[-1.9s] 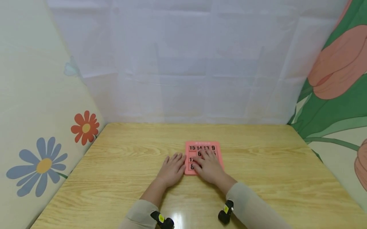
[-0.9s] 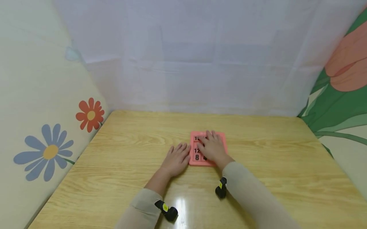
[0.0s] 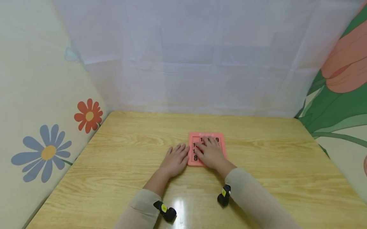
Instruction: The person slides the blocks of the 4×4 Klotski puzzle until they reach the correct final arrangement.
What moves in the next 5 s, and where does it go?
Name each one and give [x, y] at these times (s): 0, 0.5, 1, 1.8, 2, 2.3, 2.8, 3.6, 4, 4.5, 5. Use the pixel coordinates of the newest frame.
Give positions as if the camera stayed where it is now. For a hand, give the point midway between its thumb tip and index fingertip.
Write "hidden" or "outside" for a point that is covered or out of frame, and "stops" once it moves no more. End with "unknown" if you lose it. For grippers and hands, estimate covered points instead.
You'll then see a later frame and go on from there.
right hand: [183, 145] [187, 143] [192, 142] unknown

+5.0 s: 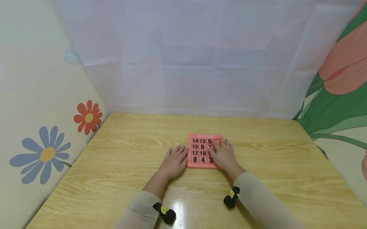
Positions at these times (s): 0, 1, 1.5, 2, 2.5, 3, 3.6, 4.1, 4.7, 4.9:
right hand: [198, 143] [204, 150] [204, 147] unknown

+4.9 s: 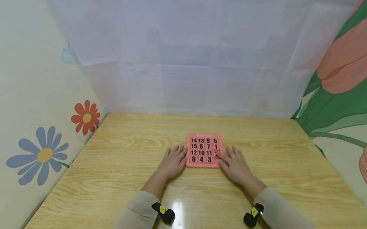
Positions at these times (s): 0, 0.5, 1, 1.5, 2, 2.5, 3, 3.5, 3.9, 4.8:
pink number 3 tile: [209, 160] [209, 160] [210, 160] [217, 159] hidden hidden hidden hidden hidden hidden
pink number 4 tile: [202, 160] [202, 160] [203, 160] [210, 159] [210, 159] [210, 159] hidden hidden hidden hidden
pink number 8 tile: [194, 160] [194, 160] [194, 160] [194, 160] [194, 160] [199, 160] stops
right hand: [205, 156] [200, 156] [193, 161] [200, 161] [188, 161] [188, 162] [191, 157] [183, 147] stops

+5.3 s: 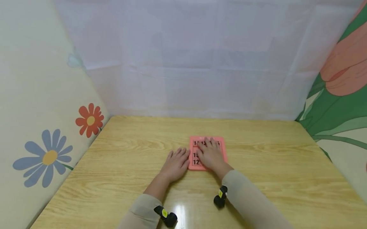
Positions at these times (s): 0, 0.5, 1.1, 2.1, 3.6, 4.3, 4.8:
right hand: [185, 145] [186, 143] [186, 147] [191, 145] [193, 145] [205, 144] [201, 145]

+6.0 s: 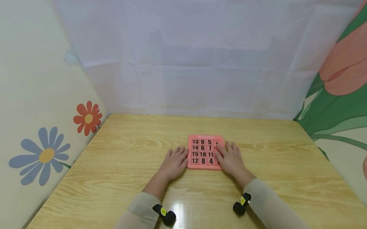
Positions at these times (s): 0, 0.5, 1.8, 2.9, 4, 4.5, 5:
pink number 4 tile: [211, 161] [211, 161] [211, 161] [211, 161] [212, 161] [219, 161] [219, 161]

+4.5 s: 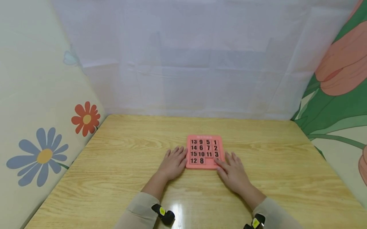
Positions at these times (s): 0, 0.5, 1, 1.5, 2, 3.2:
pink number 8 tile: [202, 161] [202, 161] [202, 161] [209, 161] stops
right hand: [203, 162] [196, 162] [189, 162] [195, 162] [190, 162] [190, 162]

